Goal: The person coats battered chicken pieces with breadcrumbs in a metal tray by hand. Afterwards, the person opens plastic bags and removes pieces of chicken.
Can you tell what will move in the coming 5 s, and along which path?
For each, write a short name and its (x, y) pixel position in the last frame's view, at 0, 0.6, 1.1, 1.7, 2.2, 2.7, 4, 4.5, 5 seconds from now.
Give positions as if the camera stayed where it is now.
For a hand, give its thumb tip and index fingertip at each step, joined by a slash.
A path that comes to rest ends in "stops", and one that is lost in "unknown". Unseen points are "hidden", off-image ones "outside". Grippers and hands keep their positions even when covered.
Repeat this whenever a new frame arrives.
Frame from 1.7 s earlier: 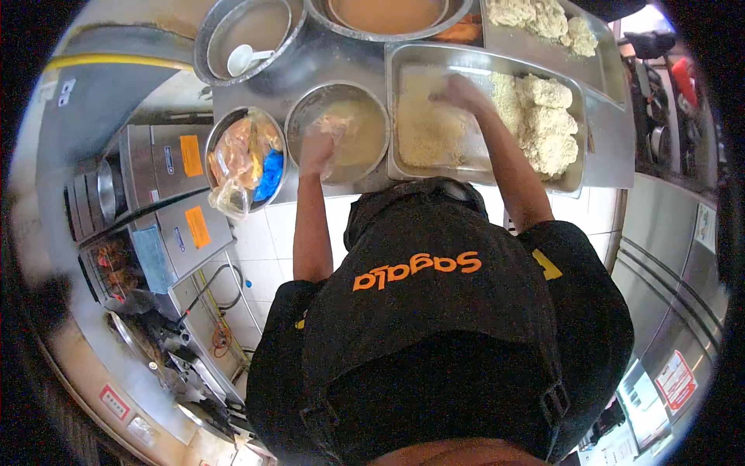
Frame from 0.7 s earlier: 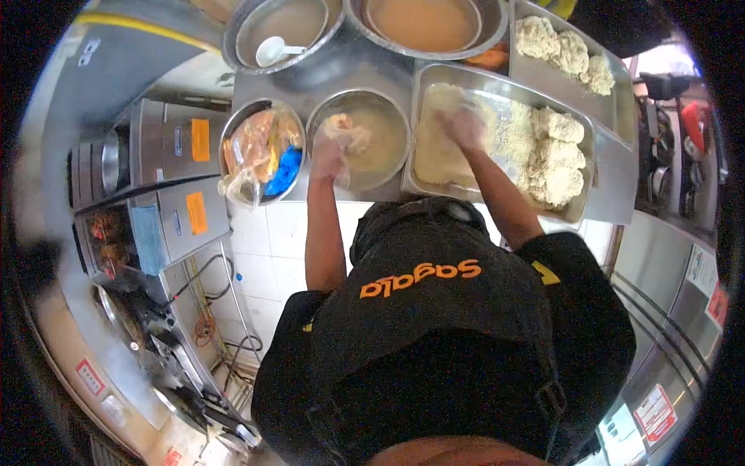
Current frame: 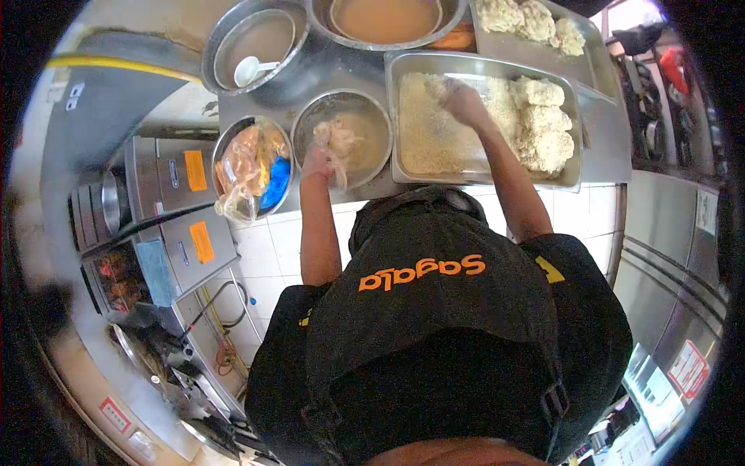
breaded chicken piece: (440, 99) (441, 102) (441, 107) (441, 99) (438, 100) (443, 99) (438, 99) (532, 125) (544, 135)
battered chicken piece: (336, 137) (333, 137) (328, 137) (332, 137) (340, 144) (343, 142) (331, 141) (326, 143) (319, 145)
left hand: (326, 128)/(338, 126) (325, 127)/(333, 122) (327, 132)/(333, 128) (320, 153)/(318, 152) (325, 129)/(337, 127) (330, 126)/(339, 125) (336, 128)/(342, 123) (336, 147)/(335, 135) (325, 144)/(318, 139)
right hand: (439, 98)/(447, 89) (405, 147)/(399, 134) (431, 105)/(438, 103) (436, 90)/(446, 80) (445, 97)/(449, 88) (416, 153)/(414, 149) (443, 104)/(441, 94) (535, 125)/(541, 118) (579, 138)/(582, 133)

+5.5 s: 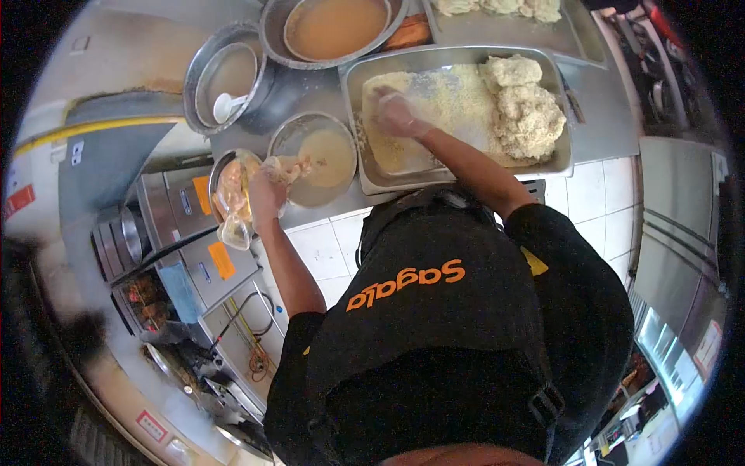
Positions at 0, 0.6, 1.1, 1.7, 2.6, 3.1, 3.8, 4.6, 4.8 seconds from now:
battered chicken piece: (293, 167) (335, 135) (391, 117) (391, 117) (391, 117) (391, 117) (387, 113) (382, 103) (385, 116)
left hand: (277, 179)/(277, 170) (325, 145)/(316, 121) (364, 128)/(361, 117) (335, 187)/(335, 183) (343, 205)/(335, 186) (337, 248)/(336, 238) (353, 261)/(356, 257) (329, 245)/(332, 244) (339, 250)/(342, 249)
right hand: (373, 117)/(373, 104) (434, 97)/(436, 87) (440, 95)/(440, 89) (460, 106)/(460, 105) (402, 158)/(397, 153) (377, 136)/(370, 142) (374, 118)/(376, 104) (365, 97)/(376, 88) (367, 119)/(377, 94)

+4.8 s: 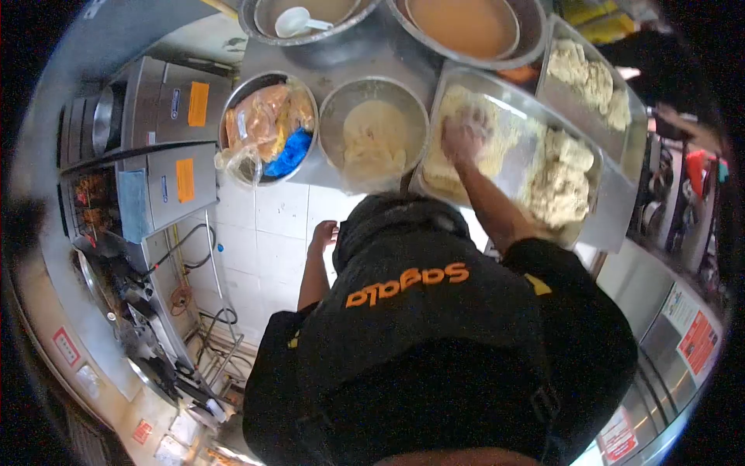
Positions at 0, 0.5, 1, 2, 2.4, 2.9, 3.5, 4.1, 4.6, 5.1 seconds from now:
breaded chicken piece: (560, 190) (560, 190) (560, 190) (560, 190) (560, 190) (560, 190) (560, 190) (553, 199) (554, 201) (547, 199)
battered chicken piece: (466, 130) (462, 132) (476, 137) (484, 120) (480, 136) (574, 168) (569, 162) stops
left hand: (335, 223)/(338, 224) (333, 203)/(337, 202) (328, 196)/(333, 197) (328, 187)/(332, 192) (330, 194)/(334, 196) (360, 198)/(363, 197) (398, 224)/(399, 222) stops
right hand: (449, 123)/(470, 107) (460, 138)/(465, 132) (484, 163)/(485, 153) (484, 115)/(487, 117) (470, 137)/(482, 137) (581, 168)/(582, 170) (608, 184)/(607, 181) (576, 199)/(578, 201) (568, 215)/(568, 212) (572, 205)/(568, 200)

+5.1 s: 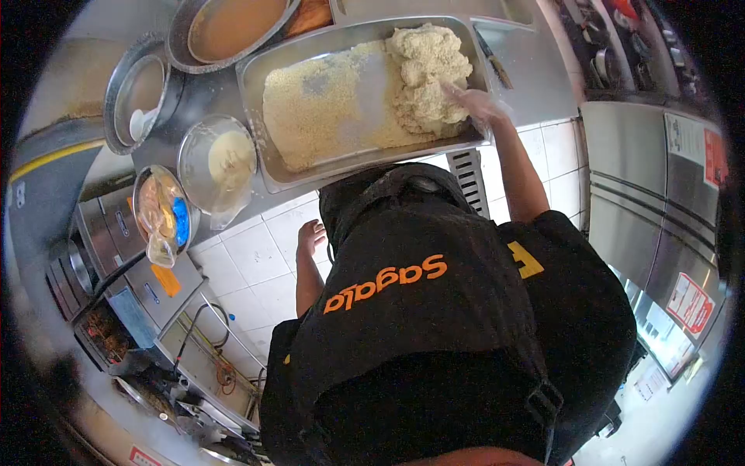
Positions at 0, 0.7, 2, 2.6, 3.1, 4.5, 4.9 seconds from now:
breaded chicken piece: (430, 105) (427, 106) (409, 103) (407, 103) (409, 107) (412, 110) (434, 89)
right hand: (449, 91)/(454, 90) (449, 103)/(449, 103) (430, 105)/(419, 101) (436, 107)/(423, 107) (429, 117)/(432, 96) (428, 113)/(433, 91) (474, 94)/(456, 83)

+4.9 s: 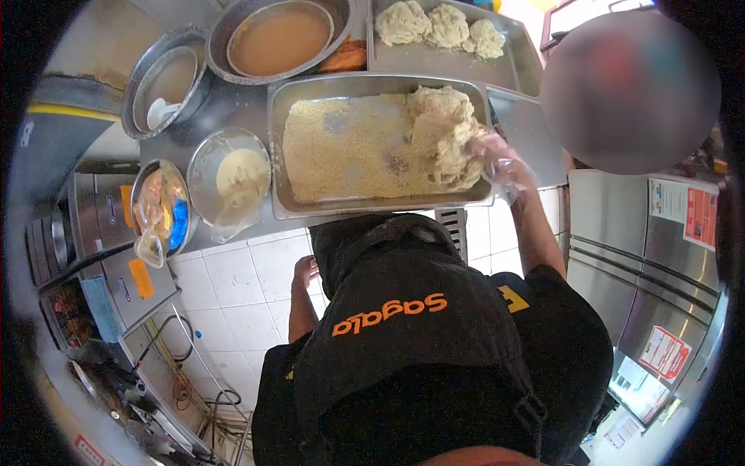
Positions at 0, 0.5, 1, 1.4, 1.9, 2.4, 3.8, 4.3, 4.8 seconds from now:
breaded chicken piece: (454, 151) (443, 39) (401, 52) stops
battered chicken piece: (442, 111) (442, 111) (442, 111) (442, 111) (442, 111) (450, 128) (410, 136) (431, 142) (469, 110)
right hand: (487, 160)/(473, 149) (457, 21)/(452, 24) (402, 41)/(402, 42) (403, 44)/(402, 45) (450, 56)/(457, 58) (456, 129)/(463, 134) (411, 151)/(427, 133) (439, 155)/(440, 159) (490, 121)/(488, 105)

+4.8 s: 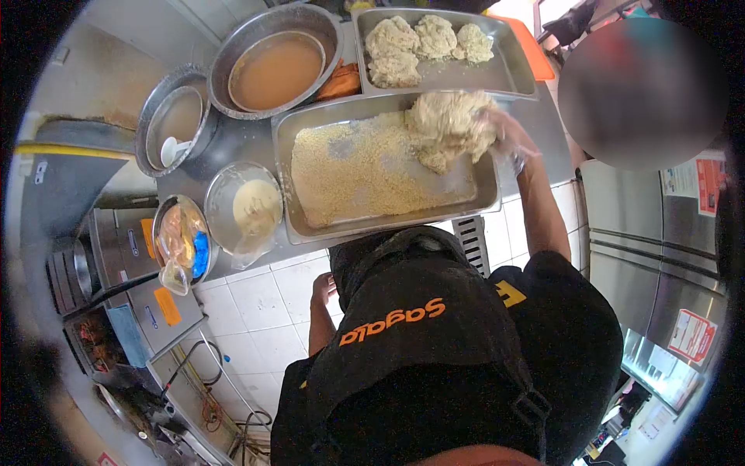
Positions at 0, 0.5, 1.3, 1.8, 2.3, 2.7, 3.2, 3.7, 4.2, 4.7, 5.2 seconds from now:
battered chicken piece: (456, 121) (437, 59) (438, 70) stops
breaded chicken piece: (439, 117) (439, 117) (439, 117) (439, 117) (439, 117) (436, 117) (436, 123) (432, 130) (421, 139) (406, 140) (369, 153)
right hand: (481, 128)/(478, 112) (447, 52)/(440, 48) (454, 101)/(466, 105) (443, 155)/(450, 152) (442, 143)/(451, 135) (458, 105)/(465, 96) (445, 117)/(441, 113) (441, 125)/(437, 123) (435, 144)/(430, 143) (411, 148)/(409, 144) (374, 171)/(373, 138)

